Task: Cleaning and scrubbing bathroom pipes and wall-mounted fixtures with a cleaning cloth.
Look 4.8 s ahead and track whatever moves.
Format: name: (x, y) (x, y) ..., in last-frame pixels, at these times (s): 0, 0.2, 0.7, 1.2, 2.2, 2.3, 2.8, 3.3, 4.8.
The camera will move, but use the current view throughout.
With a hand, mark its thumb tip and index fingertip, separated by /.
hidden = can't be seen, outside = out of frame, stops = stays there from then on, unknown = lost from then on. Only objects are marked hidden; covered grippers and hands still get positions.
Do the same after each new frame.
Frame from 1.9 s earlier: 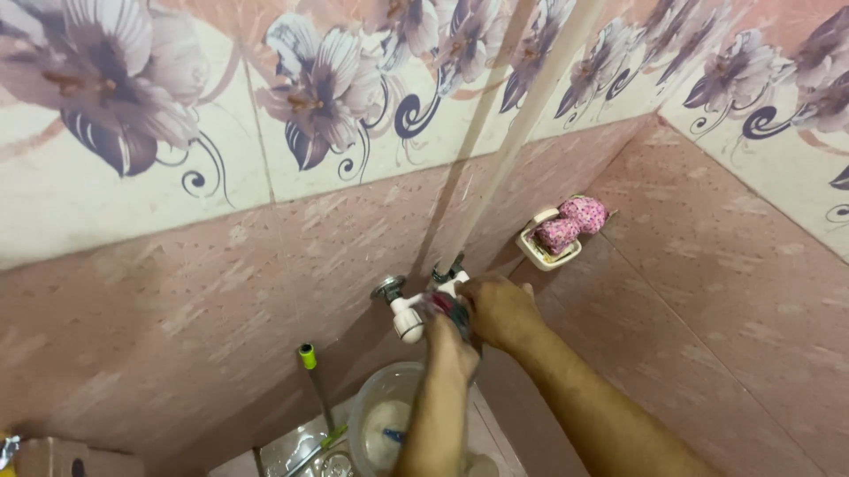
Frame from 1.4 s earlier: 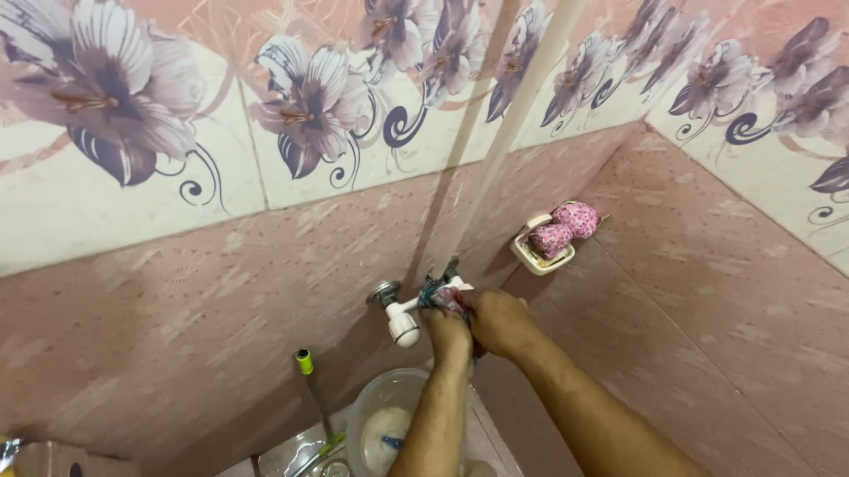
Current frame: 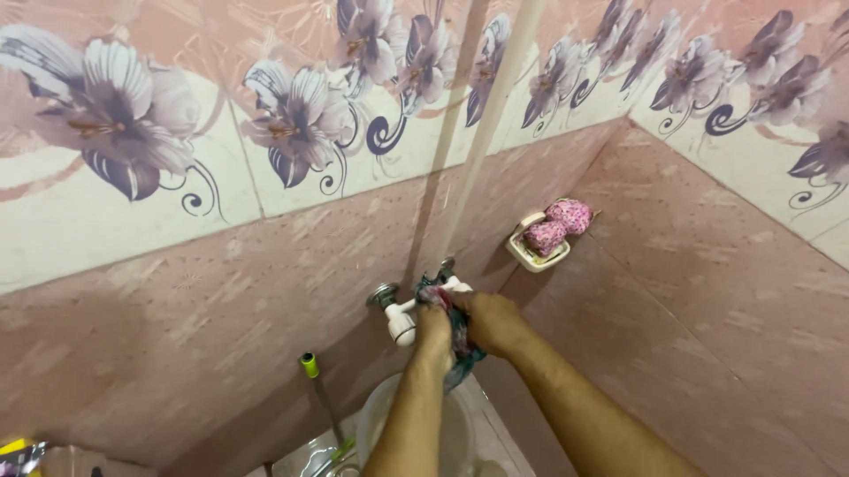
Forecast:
teal and pink patterned cleaning cloth: (452, 329) (452, 330) (452, 386) (377, 366) (413, 349) (407, 338) (410, 340) (417, 395) (419, 406)
left hand: (437, 298)/(451, 290) (436, 299)/(453, 291) (438, 378)/(433, 370) (370, 359)/(377, 353) (397, 324)/(412, 323) (396, 323)/(412, 326) (397, 328)/(411, 329) (401, 393)/(421, 395) (390, 327)/(398, 334)
right hand: (463, 327)/(440, 297) (463, 324)/(442, 295) (458, 379)/(441, 377) (435, 338)/(426, 320) (424, 343)/(411, 328) (426, 342)/(411, 326) (427, 342)/(409, 326) (424, 408)/(421, 391) (430, 392)/(420, 393)

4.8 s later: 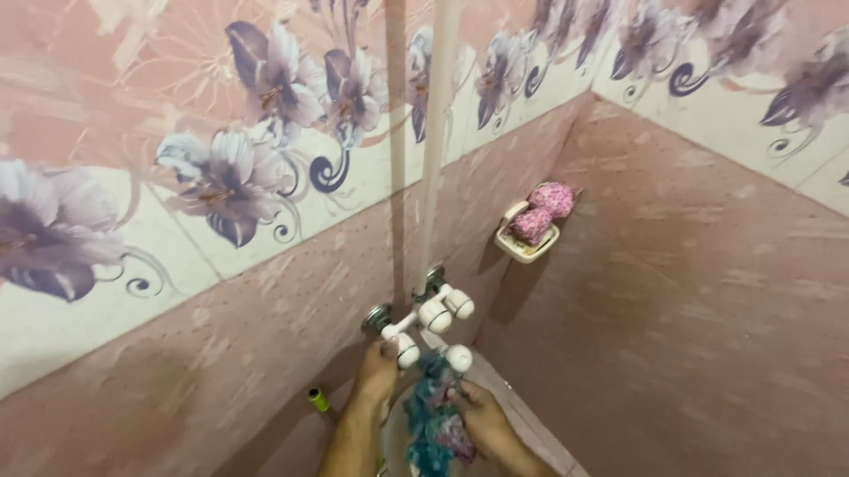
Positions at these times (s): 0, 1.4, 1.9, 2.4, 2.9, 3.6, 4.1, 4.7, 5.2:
teal and pink patterned cleaning cloth: (435, 413) (422, 378) (414, 388) (414, 386) (423, 389) (416, 400) (423, 398) (412, 442) (418, 425)
left hand: (396, 338)/(406, 342) (404, 338)/(398, 348) (401, 338)/(400, 348) (400, 339)/(402, 356) (400, 330)/(397, 342) (401, 333)/(395, 344) (401, 334)/(396, 347) (404, 384)/(398, 378) (378, 401)/(390, 390)
right hand: (444, 398)/(434, 400) (429, 368)/(417, 363) (424, 353)/(411, 355) (423, 352)/(412, 355) (427, 358)/(416, 363) (430, 360)/(413, 356) (434, 364)/(413, 363) (413, 412)/(397, 409) (420, 380)/(413, 362)

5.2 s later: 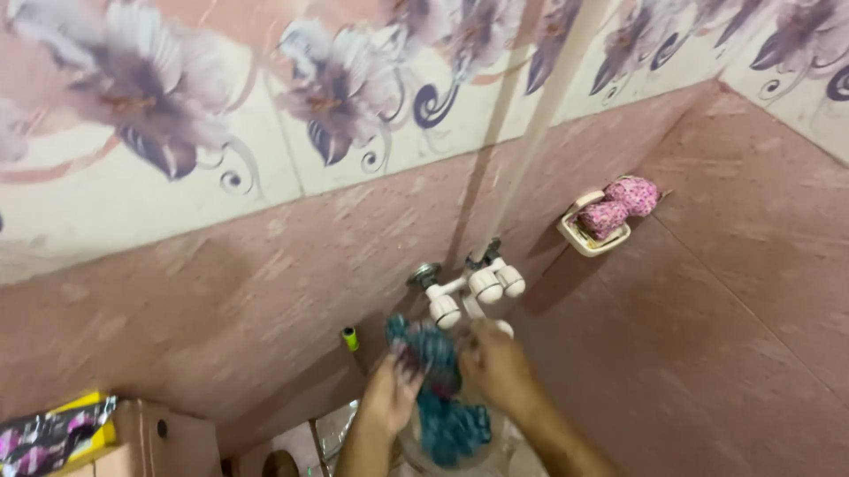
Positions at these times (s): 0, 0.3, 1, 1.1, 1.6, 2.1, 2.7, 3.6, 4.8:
teal and pink patterned cleaning cloth: (439, 387) (429, 322) (431, 332) (422, 317) (469, 378) (478, 317) (466, 306) (476, 335) (469, 327)
left hand: (400, 355)/(414, 348) (433, 326)/(443, 320) (438, 331)/(434, 321) (435, 327)/(435, 318) (474, 386)/(482, 391) (447, 327)/(454, 299) (427, 350)/(433, 327) (470, 311)/(471, 320) (465, 324)/(463, 319)
right hand: (457, 345)/(453, 326) (461, 322)/(454, 302) (456, 316)/(450, 293) (458, 319)/(451, 295) (491, 381)/(485, 383) (471, 313)/(469, 311) (432, 335)/(436, 315) (484, 311)/(475, 303) (487, 306)/(480, 296)

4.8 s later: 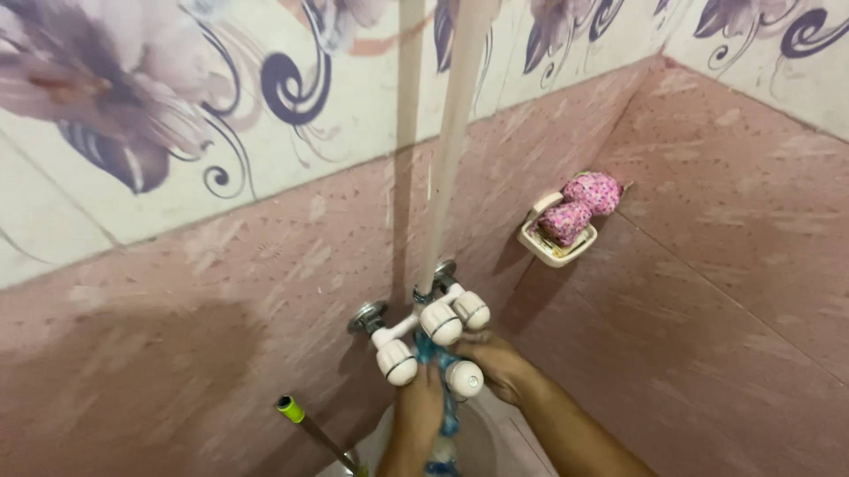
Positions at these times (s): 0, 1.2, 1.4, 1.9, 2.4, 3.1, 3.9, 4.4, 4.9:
teal and pink patterned cleaning cloth: (436, 368) (444, 385) (438, 391) (441, 384) (434, 383) (433, 357) (442, 398) (435, 370) (446, 426)
left hand: (431, 365)/(429, 359) (432, 352)/(436, 351) (431, 363)/(436, 349) (429, 344)/(429, 347) (422, 344)/(426, 348) (430, 345)/(422, 354) (431, 369)/(432, 353) (430, 356)/(420, 365) (430, 398)/(435, 419)
right hand: (450, 344)/(442, 332) (442, 343)/(436, 329) (449, 351)/(445, 345) (438, 346)/(432, 329) (443, 344)/(438, 333) (428, 322)/(427, 303) (436, 350)/(429, 330) (437, 350)/(430, 326) (470, 379)/(464, 374)

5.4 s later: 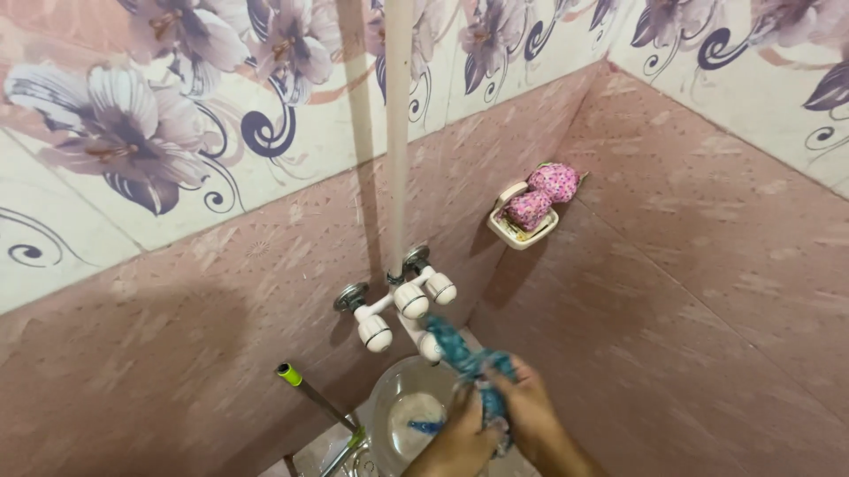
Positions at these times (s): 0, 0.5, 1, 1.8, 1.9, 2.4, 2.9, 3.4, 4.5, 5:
teal and pink patterned cleaning cloth: (479, 374) (451, 391) (428, 386) (428, 383) (428, 344) (417, 381) (446, 394) (449, 323) (489, 386) (441, 384)
left hand: (485, 402)/(480, 373) (416, 371)/(421, 335) (408, 354)/(412, 343) (389, 350)/(402, 312) (400, 355)/(407, 310) (393, 343)/(405, 311) (389, 336)/(403, 309) (388, 342)/(404, 311) (390, 342)/(405, 311) (444, 363)/(429, 343)
right hand: (486, 367)/(483, 364) (443, 363)/(445, 329) (423, 362)/(422, 320) (421, 370)/(418, 341) (423, 356)/(418, 340) (424, 341)/(434, 330) (428, 375)/(416, 365) (416, 348)/(421, 333) (516, 336)/(513, 330) (446, 333)/(432, 345)

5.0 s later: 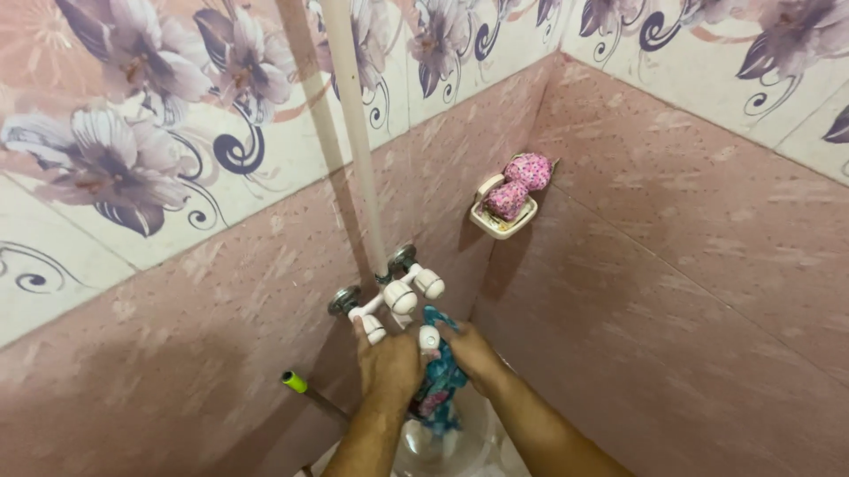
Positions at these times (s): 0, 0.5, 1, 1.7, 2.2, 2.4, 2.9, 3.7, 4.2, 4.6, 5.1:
teal and pink patterned cleaning cloth: (439, 372) (445, 374) (480, 406) (440, 371) (453, 401) (438, 402) (448, 400) (425, 384) (442, 396) (433, 362) (418, 338)
left hand: (437, 352)/(422, 334) (432, 353)/(426, 332) (423, 352)/(426, 326) (422, 344)/(437, 323) (420, 341)/(435, 327) (417, 339)/(433, 328) (418, 344)/(436, 331) (425, 335)/(435, 331) (418, 336)/(436, 329) (425, 337)/(439, 327) (428, 338)/(441, 330)
right hand: (439, 323)/(427, 336) (443, 327)/(435, 340) (496, 356)/(477, 363) (414, 365)/(432, 337) (416, 340)/(415, 333) (406, 364)/(400, 345) (414, 367)/(410, 349) (415, 370)/(428, 341) (423, 365)/(428, 340) (446, 304)/(410, 328) (411, 314)/(401, 323)

